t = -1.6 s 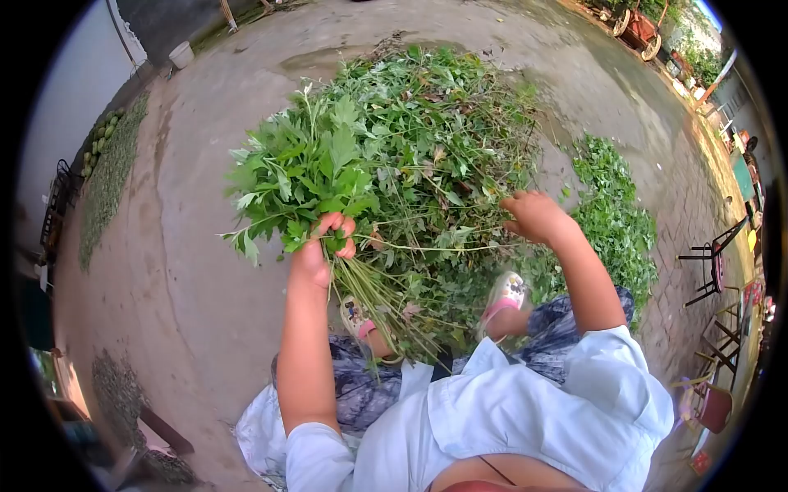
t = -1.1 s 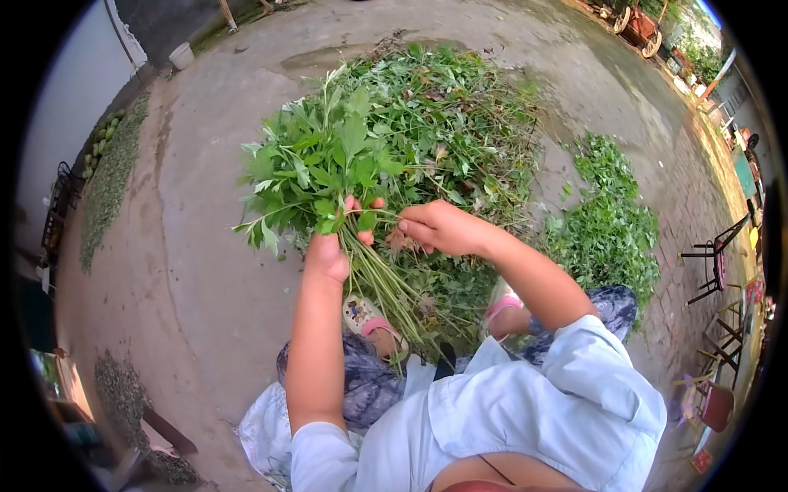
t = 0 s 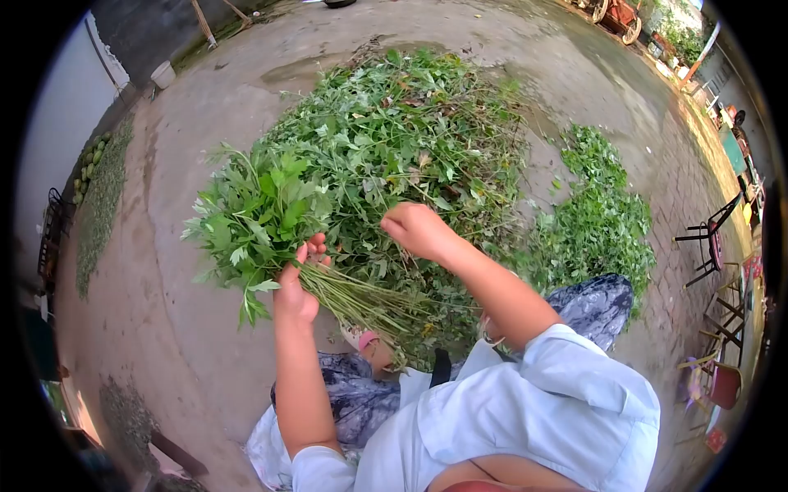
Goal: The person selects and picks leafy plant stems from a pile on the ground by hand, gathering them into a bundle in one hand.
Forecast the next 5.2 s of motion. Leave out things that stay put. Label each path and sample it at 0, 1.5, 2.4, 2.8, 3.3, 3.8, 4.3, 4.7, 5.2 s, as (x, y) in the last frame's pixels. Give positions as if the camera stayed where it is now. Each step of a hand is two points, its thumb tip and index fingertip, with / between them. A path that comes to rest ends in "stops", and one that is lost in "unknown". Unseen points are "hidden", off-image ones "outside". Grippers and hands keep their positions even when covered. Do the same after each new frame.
bundle of leafy green stems: (271, 228) (269, 236) (279, 225) (295, 209) (280, 223) (281, 216) (254, 224) stops
leafy plant stem: hidden (366, 162) (365, 170) (342, 214) (350, 252) (353, 263) (358, 256) (359, 258) (360, 243)
left hand: (300, 244)/(308, 249) (294, 235)/(306, 237) (304, 227)/(317, 228) (327, 222)/(338, 231) (304, 234)/(310, 246) (308, 244)/(312, 262) (276, 247)/(282, 266) (275, 241)/(282, 259) (271, 252)/(277, 271)
right hand: (385, 224)/(387, 224) (373, 192)/(381, 185) (368, 205)/(379, 201) (371, 245)/(370, 241) (445, 205)/(440, 188) (386, 269)/(391, 256) (555, 175)/(544, 181) (458, 258)/(445, 250) (425, 210)/(430, 221)

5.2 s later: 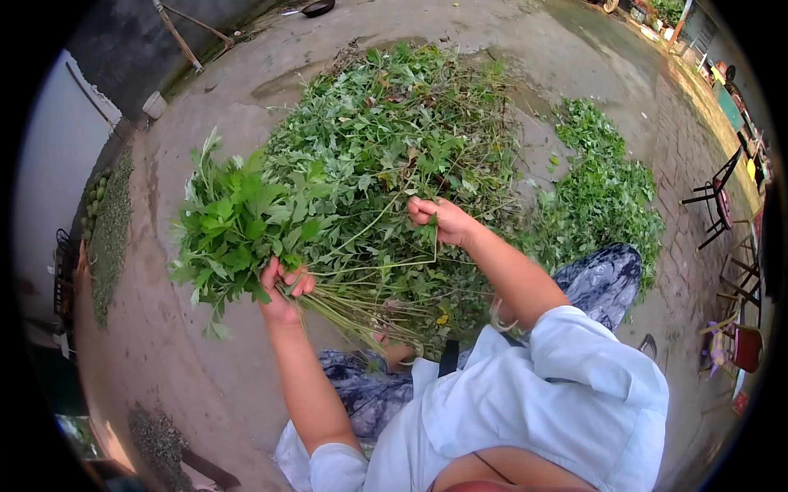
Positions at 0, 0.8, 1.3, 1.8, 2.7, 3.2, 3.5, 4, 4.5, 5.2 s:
bundle of leafy green stems: (249, 234) (278, 213) (265, 241) (259, 238) (265, 231) (270, 231) (272, 219) (272, 213) (260, 236) (296, 222)
leafy plant stem: hidden hidden hidden (363, 160) (381, 135) (370, 129) (365, 131) (334, 208) (364, 220) (366, 205)
left hand: (268, 258)/(276, 275) (306, 234)/(321, 238) (296, 246)/(316, 239) (289, 245)/(295, 247) (293, 236)/(303, 229) (297, 233)/(307, 225) (304, 222)/(316, 211) (310, 225)/(323, 224) (279, 253)/(293, 258) (318, 241)/(349, 248)
right hand: (413, 201)/(419, 211) (355, 248)/(351, 248) (317, 279)/(308, 262) (373, 174)/(371, 168) (417, 135)/(420, 138) (395, 129)/(395, 114) (400, 125)/(398, 110) (383, 221)/(367, 209) (484, 167)/(484, 131) (391, 234)/(388, 227)

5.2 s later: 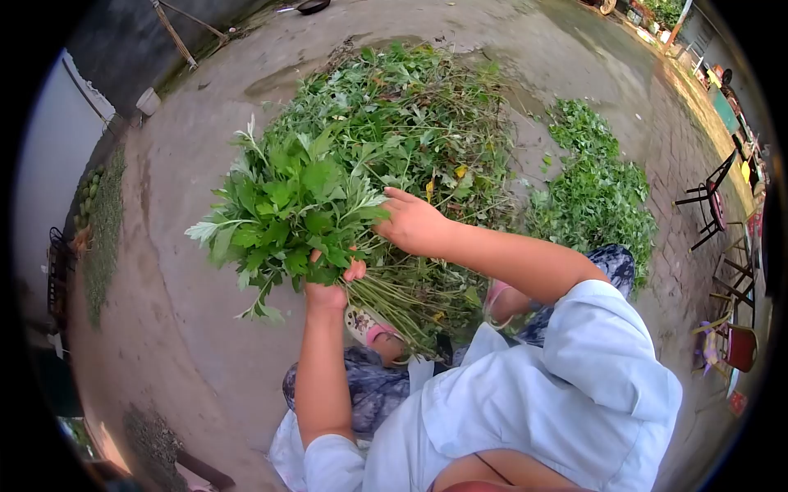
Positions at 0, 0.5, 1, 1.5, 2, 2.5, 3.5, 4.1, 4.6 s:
bundle of leafy green stems: (293, 219) (301, 215) (284, 223) (296, 207) (272, 232) (247, 244) (241, 249) (239, 255) (241, 242)
leafy plant stem: (363, 203) (377, 216) (375, 231) (359, 243) hidden hidden hidden hidden hidden
thin weed stalk: hidden hidden hidden hidden hidden hidden (381, 104) (403, 54) (405, 45)
left hand: (315, 238)/(346, 245) (314, 240)/(341, 239) (301, 248)/(319, 252) (315, 234)/(327, 241) (302, 247)/(316, 229) (274, 248)/(280, 257) (267, 248)/(271, 254) (266, 255)/(270, 256) (269, 243)/(272, 249)
right hand: (387, 231)/(384, 224) (397, 250)/(398, 233) (578, 166)/(579, 155) (369, 258)/(370, 245) (290, 269)/(308, 238) (367, 166)/(374, 163) (365, 124)/(375, 114) (429, 36)/(421, 41) (413, 40)/(408, 54)

